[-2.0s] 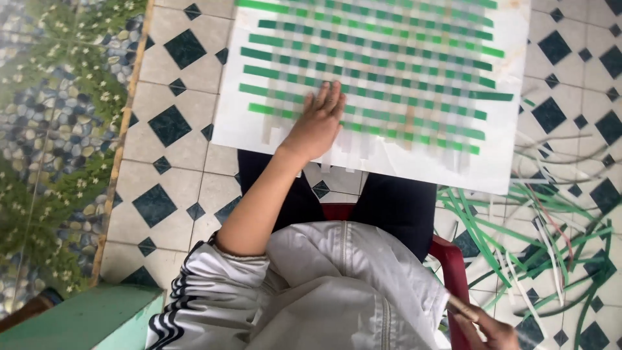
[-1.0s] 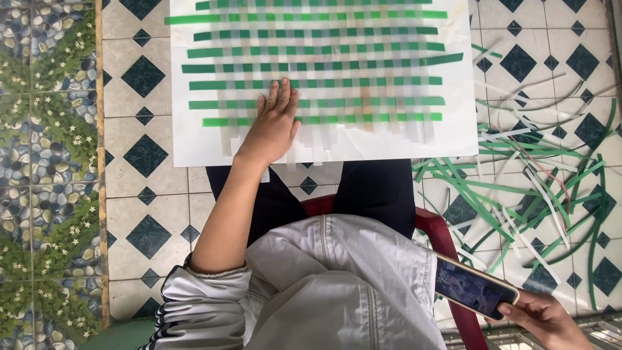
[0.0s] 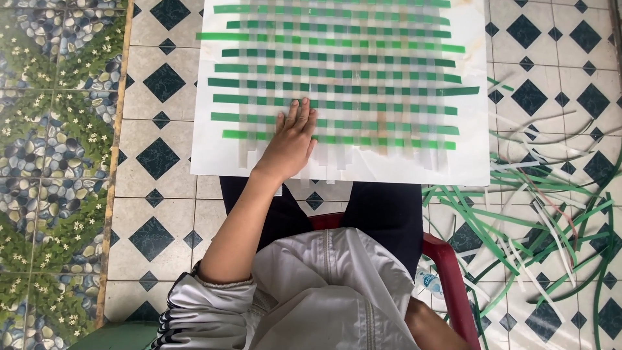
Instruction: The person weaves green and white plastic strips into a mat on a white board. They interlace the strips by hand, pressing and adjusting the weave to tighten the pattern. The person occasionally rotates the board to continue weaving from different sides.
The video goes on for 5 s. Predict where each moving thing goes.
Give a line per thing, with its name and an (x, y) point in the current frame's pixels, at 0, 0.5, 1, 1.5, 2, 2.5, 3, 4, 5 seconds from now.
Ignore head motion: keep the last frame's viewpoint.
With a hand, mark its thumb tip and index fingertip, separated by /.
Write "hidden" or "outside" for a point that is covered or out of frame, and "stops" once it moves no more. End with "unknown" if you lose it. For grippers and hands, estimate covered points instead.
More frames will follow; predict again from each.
left hand: (315, 140)/(314, 110) (315, 140)/(313, 110) (315, 139)/(315, 108) (312, 139)/(313, 109) (307, 143)/(314, 109) (307, 139)/(313, 107) (309, 133)/(312, 104) (331, 74)/(307, 41) (329, 72)/(306, 38)
right hand: (390, 331)/(374, 302) (405, 311)/(402, 300) (397, 315)/(407, 317) (387, 120)/(389, 90) (371, 133)/(375, 91) (380, 146)/(375, 99) (378, 138)/(374, 94) (360, 70)/(381, 38) (353, 69)/(380, 35)

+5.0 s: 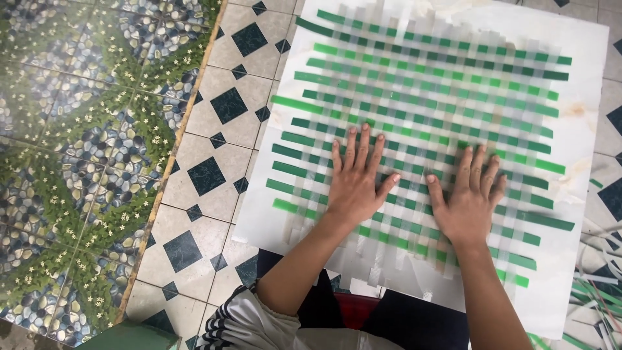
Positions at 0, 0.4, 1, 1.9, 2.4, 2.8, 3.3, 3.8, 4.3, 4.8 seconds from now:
right hand: (427, 178)/(467, 148) (428, 178)/(468, 149) (429, 180)/(464, 151) (432, 183)/(465, 154) (430, 181)/(466, 154) (431, 181)/(466, 155) (434, 182)/(465, 157) (437, 180)/(466, 157) stops

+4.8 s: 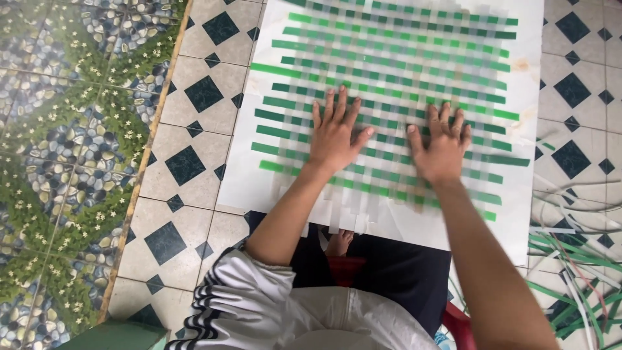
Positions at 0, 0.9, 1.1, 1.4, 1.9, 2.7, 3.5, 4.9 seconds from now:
green and white woven strip mat: (387, 99) (377, 98) (377, 99) (379, 99) (381, 101) (386, 102) (404, 99) (401, 105)
left hand: (373, 128)/(358, 99) (326, 191)/(339, 152) (326, 189)/(339, 152) (327, 188)/(339, 152) (329, 189)/(341, 151) (344, 203)/(337, 165) (352, 170)/(315, 139) (353, 144)/(324, 117)
right hand: (411, 128)/(433, 105) (395, 203)/(409, 158) (397, 203)/(409, 161) (396, 201)/(409, 160) (401, 202)/(409, 160) (435, 179)/(445, 149) (397, 181)/(427, 151) (383, 199)/(415, 172)

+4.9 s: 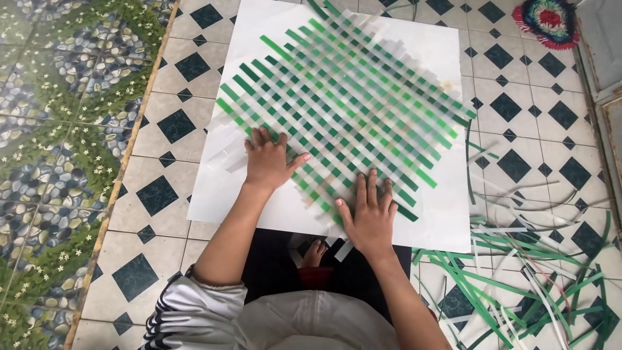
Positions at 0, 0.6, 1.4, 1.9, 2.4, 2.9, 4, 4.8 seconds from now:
green and white woven strip mat: (342, 119) (346, 130) (352, 130) (346, 119) (337, 119) (334, 121) (336, 99) (335, 102)
left hand: (307, 156)/(281, 135) (313, 145)/(286, 117) (320, 137)/(291, 102) (311, 115)/(298, 96) (296, 181)/(268, 152) (286, 223)/(285, 223) (232, 193)/(226, 186) (251, 141)/(237, 121)
right hand: (335, 202)/(361, 176) (300, 227)/(327, 198) (367, 181)/(389, 152) (359, 163)/(388, 145) (355, 163)/(384, 143) (364, 166)/(383, 145) (305, 157)/(326, 128) (302, 159)/(322, 131)

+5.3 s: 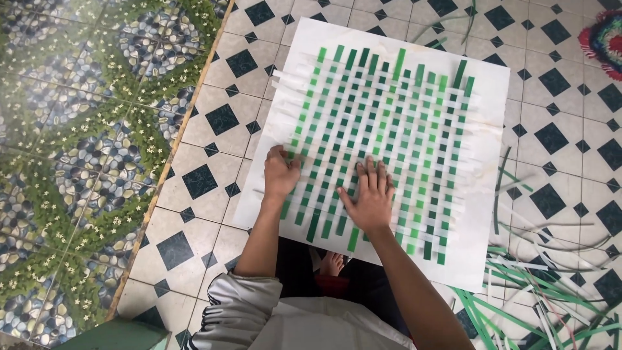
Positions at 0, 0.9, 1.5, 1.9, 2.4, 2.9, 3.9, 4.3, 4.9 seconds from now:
green and white woven strip mat: (377, 146) (379, 150) (377, 152) (378, 151) (378, 153) (378, 159) (382, 170) stops
left hand: (294, 164)/(281, 149) (328, 187)/(299, 162) (312, 185)/(300, 186) (296, 180)/(298, 196) (293, 183)/(297, 201) (294, 181)/(299, 198) (389, 216)/(412, 209) (288, 187)/(278, 176) (283, 192)/(263, 177)
right hand: (338, 190)/(359, 167) (409, 207)/(451, 196) (466, 223)/(474, 223) (486, 228)/(476, 235) (491, 231)/(466, 245) (491, 227)/(471, 237) unknown

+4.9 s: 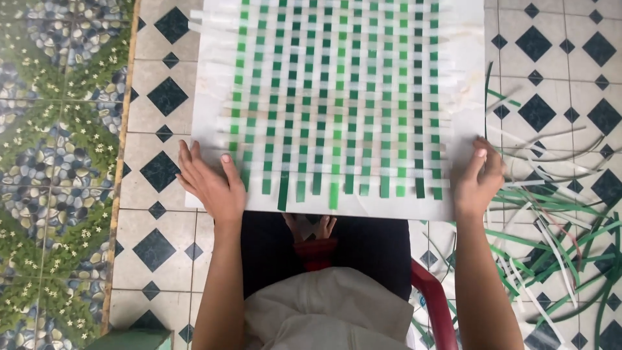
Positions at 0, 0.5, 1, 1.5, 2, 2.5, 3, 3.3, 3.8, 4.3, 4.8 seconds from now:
left hand: (226, 157)/(197, 144) (225, 157)/(199, 148) (234, 159)/(207, 149) (380, 181)/(370, 147) (362, 187)/(354, 149) (358, 187)/(351, 153) (359, 188)/(351, 152) (360, 188)/(351, 152) (362, 191)/(352, 153) stops
right hand: (484, 153)/(476, 146) (468, 156)/(466, 154) (476, 152)/(466, 150) (465, 158)/(463, 150) (448, 158)/(446, 151) (441, 157)/(439, 149) (439, 159)/(441, 148) (440, 160)/(446, 144) (441, 159)/(442, 147) (477, 221)/(488, 203) (493, 229)/(493, 222)

